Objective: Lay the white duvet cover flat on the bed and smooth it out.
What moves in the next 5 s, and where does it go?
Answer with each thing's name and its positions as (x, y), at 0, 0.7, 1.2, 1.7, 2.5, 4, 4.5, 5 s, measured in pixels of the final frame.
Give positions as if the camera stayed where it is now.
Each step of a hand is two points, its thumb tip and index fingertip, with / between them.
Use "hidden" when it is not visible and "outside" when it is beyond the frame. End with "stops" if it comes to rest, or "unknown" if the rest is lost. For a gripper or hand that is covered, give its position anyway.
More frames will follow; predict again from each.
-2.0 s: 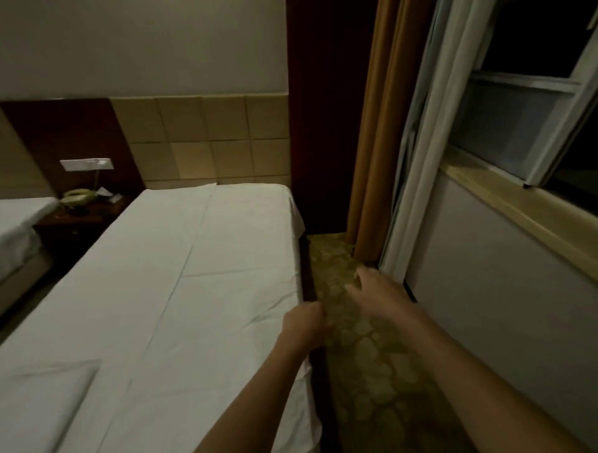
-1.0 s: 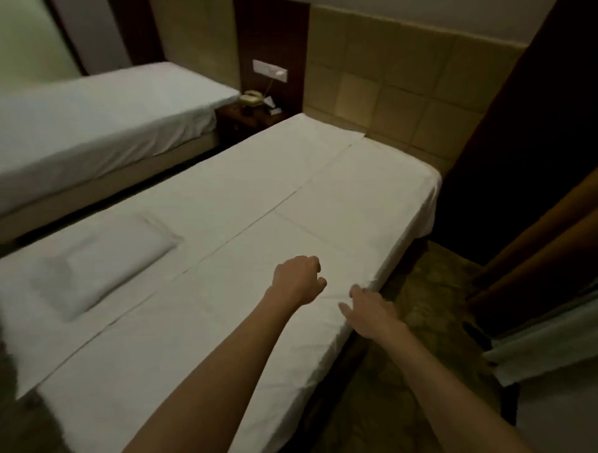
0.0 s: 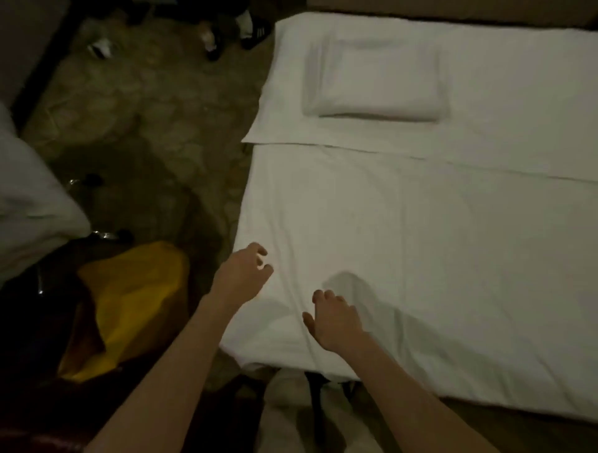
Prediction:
white duvet cover: (430, 205) (337, 251) (332, 256) (370, 249) (394, 267) (433, 245) (402, 224) (396, 230)
left hand: (270, 264)/(265, 253) (231, 354)/(214, 341) (229, 357)/(230, 362) (272, 297)/(270, 307) (330, 366)/(333, 375) (395, 274)/(400, 281) (321, 163)/(328, 163) (313, 202)/(285, 193)
right hand: (303, 307)/(314, 295) (275, 319)/(282, 306) (260, 347)/(271, 333) (294, 328)/(289, 324) (340, 343)/(346, 338) (401, 324)/(417, 316) (408, 253)/(404, 244) (414, 213)/(412, 216)

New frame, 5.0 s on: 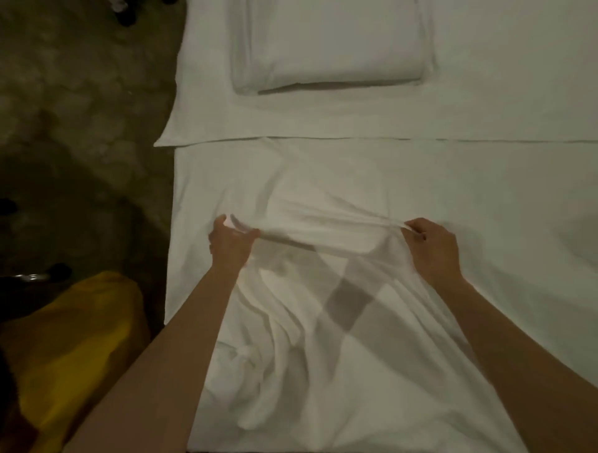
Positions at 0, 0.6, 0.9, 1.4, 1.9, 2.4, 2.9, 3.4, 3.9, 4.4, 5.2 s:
white duvet cover: (383, 243) (357, 219) (332, 212) (312, 207) (307, 216) (292, 223) (259, 267) (267, 267) (301, 267) (348, 249) (354, 210)
left hand: (263, 228)/(225, 216) (224, 184)/(209, 189) (187, 198)/(188, 200) (166, 160)/(163, 159) (212, 258)/(212, 258) (213, 355)/(212, 339) (135, 406)/(140, 411) (134, 420)/(134, 436) (208, 342)/(187, 318) (271, 233)/(255, 207) (279, 121)/(276, 131)
right hand: (406, 227)/(403, 229) (354, 98)/(359, 109) (329, 146)/(330, 150) (308, 97)/(310, 100) (231, 185)/(230, 163) (213, 241)/(211, 213) (159, 358)/(135, 342) (183, 399)/(167, 359) (212, 320)/(198, 289) (339, 187)/(351, 171) (412, 122)/(403, 123)

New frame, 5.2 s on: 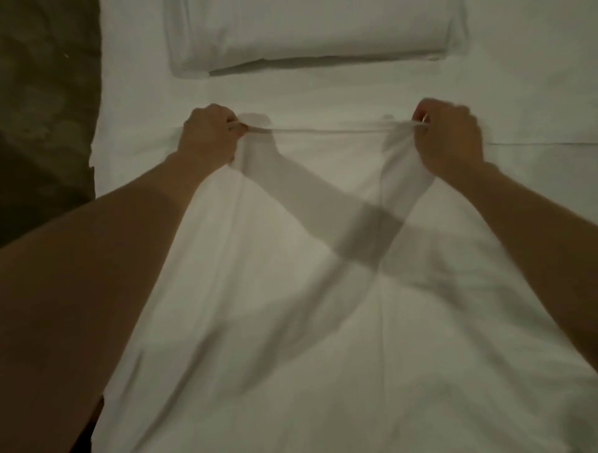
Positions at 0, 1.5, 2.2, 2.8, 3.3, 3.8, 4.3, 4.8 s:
white duvet cover: (346, 243) (226, 257) (247, 286) (242, 346) (289, 346) (404, 307) (537, 276) (564, 265)
left hand: (239, 120)/(237, 133) (112, 232)/(118, 238) (119, 379)/(120, 389) outside outside (316, 399)/(298, 351) (505, 327)/(496, 277) (527, 229)/(549, 186)
right hand: (429, 122)/(415, 121) (118, 148)/(85, 114) (131, 340)/(127, 291) outside outside (348, 388)/(348, 381) outside outside

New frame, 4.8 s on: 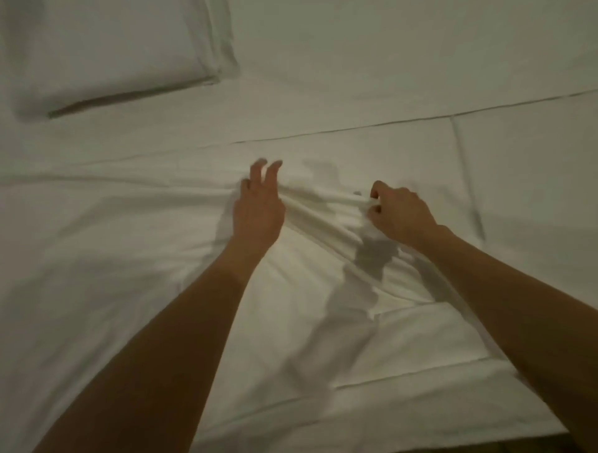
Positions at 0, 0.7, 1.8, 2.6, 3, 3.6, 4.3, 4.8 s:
white duvet cover: (313, 224) (314, 229) (305, 228) (313, 222) (307, 226) (319, 224) (309, 213) (309, 218)
left hand: (271, 198)/(277, 163) (240, 130)/(243, 120) (302, 322)/(289, 279) (302, 427)/(297, 394) (272, 449)/(283, 425) outside/(310, 439) (310, 295)/(298, 260) (295, 144)/(271, 119)
right hand: (371, 203)/(375, 198) (402, 107)/(402, 105) (333, 276)/(342, 246) (397, 421)/(390, 382) (409, 437)/(400, 416) (386, 428)/(379, 413) (321, 282)/(333, 249) (304, 149)/(319, 118)

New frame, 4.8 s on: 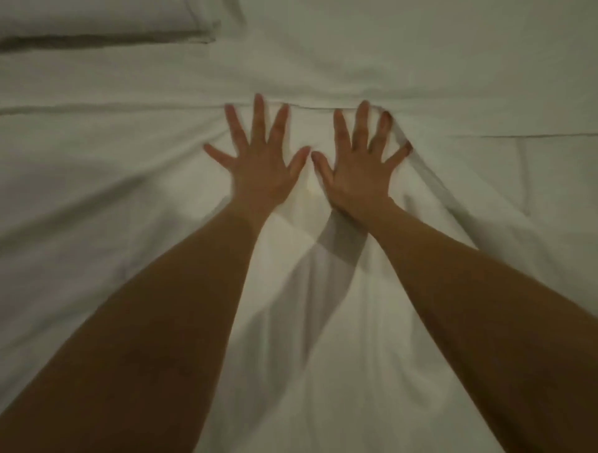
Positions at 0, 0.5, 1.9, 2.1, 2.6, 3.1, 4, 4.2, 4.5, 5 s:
white duvet cover: (308, 219) (304, 220) (445, 167) (445, 167) (445, 167) (445, 167) outside outside outside outside

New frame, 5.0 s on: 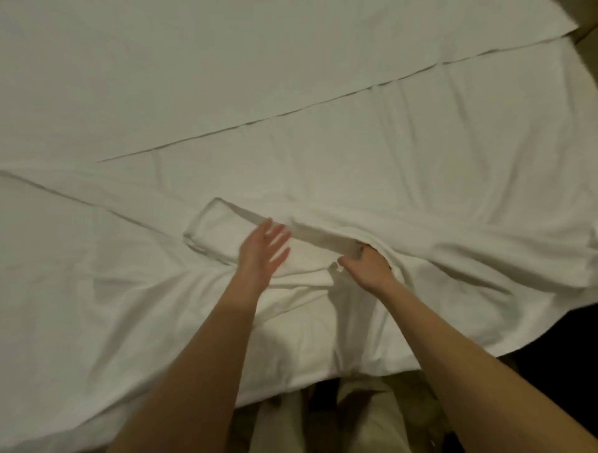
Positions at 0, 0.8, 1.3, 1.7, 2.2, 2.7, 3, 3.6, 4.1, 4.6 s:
white duvet cover: (299, 196) (415, 138) (337, 177) (233, 213) (176, 217) (170, 205) (182, 207) (170, 212) (171, 238) (183, 262)
left hand: (271, 223)/(277, 221) (455, 133)/(445, 147) (303, 297)/(284, 282) (234, 334)/(229, 310) (191, 246)/(191, 239) (117, 162)/(117, 172) (154, 149)/(141, 124) (168, 235)/(154, 217) (188, 368)/(173, 316) (199, 371)/(199, 359)
right hand: (337, 258)/(353, 245) (480, 204)/(476, 200) (344, 281)/(342, 253) (324, 302)/(319, 291) (203, 224)/(215, 218) (205, 136)/(206, 143) (222, 115)/(228, 119) (195, 202)/(194, 175) (234, 311)/(224, 278) (256, 333)/(252, 323)

